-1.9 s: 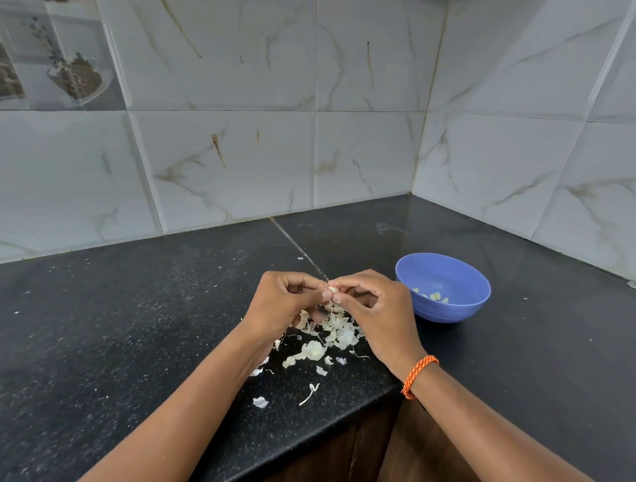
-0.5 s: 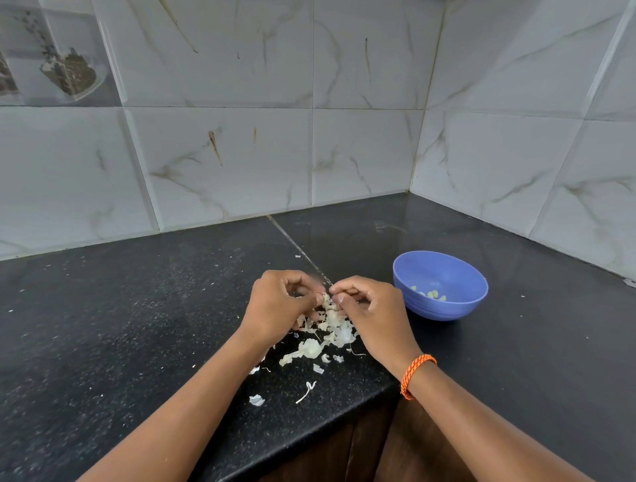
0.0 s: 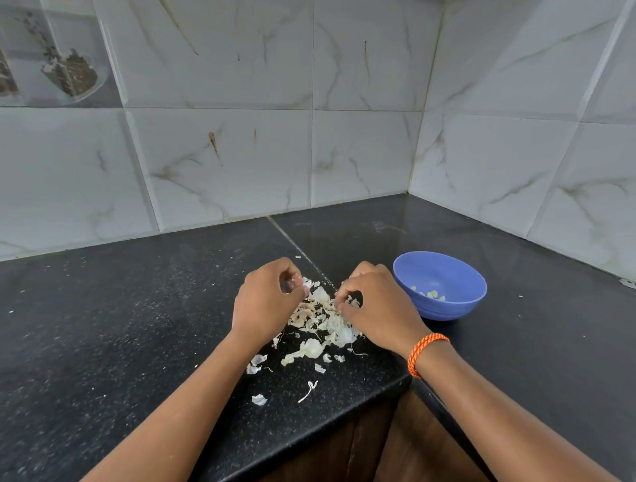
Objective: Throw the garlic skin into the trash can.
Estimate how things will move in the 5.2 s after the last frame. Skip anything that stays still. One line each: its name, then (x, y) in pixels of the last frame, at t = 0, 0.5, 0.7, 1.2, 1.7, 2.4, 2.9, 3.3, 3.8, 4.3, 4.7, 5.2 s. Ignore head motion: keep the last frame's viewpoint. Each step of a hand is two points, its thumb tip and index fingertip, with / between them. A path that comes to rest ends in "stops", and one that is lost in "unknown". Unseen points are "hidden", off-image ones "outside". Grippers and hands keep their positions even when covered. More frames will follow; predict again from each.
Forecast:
small garlic clove: (338, 301) (333, 299) (337, 294) (367, 307) (366, 294) (347, 295) (339, 294) (337, 292) (334, 294) (336, 290) stops
left hand: (305, 289)/(298, 286) (306, 284)/(307, 279) (310, 284)/(315, 287) (315, 289)/(321, 294) (315, 291)/(322, 293) (330, 300)/(333, 297) (334, 295)/(337, 299) (331, 291)/(337, 295) (331, 290)/(331, 295) (336, 284)/(330, 296) (337, 290)/(340, 287) (339, 288)/(340, 287)
right hand: (340, 302)/(337, 307) (333, 301)/(333, 299) (335, 298)/(329, 291) (370, 306)/(367, 307) (370, 286)/(366, 294) (353, 288)/(347, 291) (347, 291)/(342, 288) (343, 292)/(339, 284) (338, 295)/(336, 292) (342, 291)/(337, 283) (349, 286)/(345, 283) (347, 286)/(344, 287)

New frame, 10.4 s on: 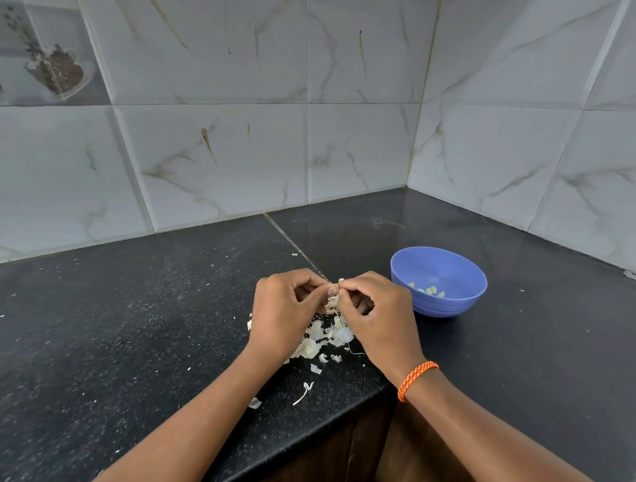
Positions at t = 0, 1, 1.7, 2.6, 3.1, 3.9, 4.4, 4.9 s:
left hand: (333, 285)/(331, 292) (335, 289)/(332, 295) (333, 284)/(333, 288) (331, 284)/(335, 287) (329, 284)/(334, 279) (328, 287)/(328, 277) (333, 292)/(329, 281) (333, 290)/(328, 284)
right hand: (342, 290)/(336, 290) (338, 293)/(333, 295) (344, 289)/(338, 295) (342, 287)/(339, 292) (347, 285)/(342, 287) (357, 280)/(345, 285) (348, 292)/(338, 282) (340, 287)/(338, 289)

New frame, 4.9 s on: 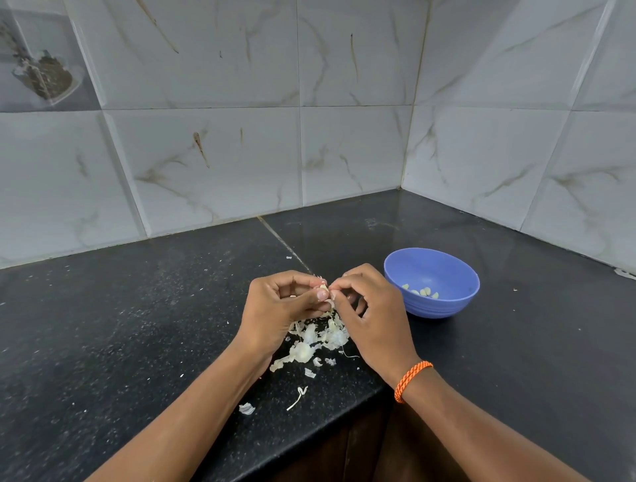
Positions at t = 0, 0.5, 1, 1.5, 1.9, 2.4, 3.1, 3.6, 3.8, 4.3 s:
right hand: (333, 290)/(332, 292) (344, 283)/(330, 286) (330, 292)/(327, 283) (329, 294)/(328, 282) (336, 290)/(333, 282) (332, 293)/(335, 276) (334, 289)/(332, 280) (333, 292)/(331, 294) (333, 294)/(336, 300) (343, 287)/(337, 289)

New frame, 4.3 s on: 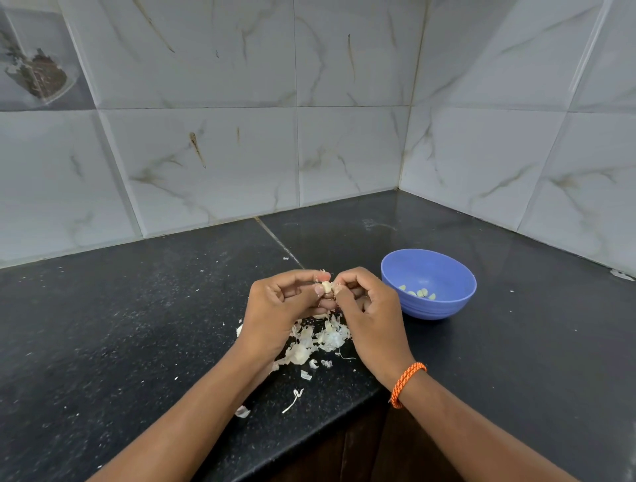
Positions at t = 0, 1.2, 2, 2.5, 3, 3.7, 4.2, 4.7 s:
small garlic clove: (327, 287) (313, 282) (314, 286) (317, 284) (327, 283) (328, 288) (326, 289) (323, 289)
left hand: (319, 289)/(324, 278) (315, 287)/(314, 279) (314, 285)/(314, 279) (316, 286)/(314, 282) (312, 276)/(306, 305) (313, 289)/(319, 283) (309, 287)/(320, 286) (321, 291)/(319, 288)
right hand: (340, 288)/(333, 290) (332, 291)/(332, 290) (337, 288)/(324, 279) (328, 284)/(323, 287) (331, 285)/(331, 285) (334, 285)/(331, 278) (332, 285)/(329, 283) (333, 289)/(326, 282)

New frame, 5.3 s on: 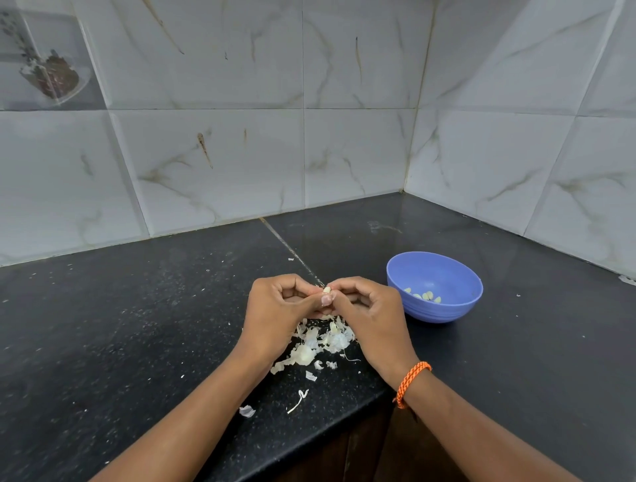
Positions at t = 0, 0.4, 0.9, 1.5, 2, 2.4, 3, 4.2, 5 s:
left hand: (331, 297)/(323, 297) (329, 296)/(326, 296) (320, 284)/(322, 285) (329, 294)/(330, 298) (323, 295)/(324, 298) (332, 293)/(332, 300) (328, 292)/(329, 294) (327, 287)/(323, 294) (319, 281)/(316, 292)
right hand: (334, 295)/(328, 290) (336, 294)/(330, 294) (340, 289)/(326, 281) (333, 294)/(330, 287) (332, 301)/(325, 292) (337, 301)/(325, 292) (333, 296)/(328, 284) (333, 292)/(332, 275) (333, 294)/(335, 274)

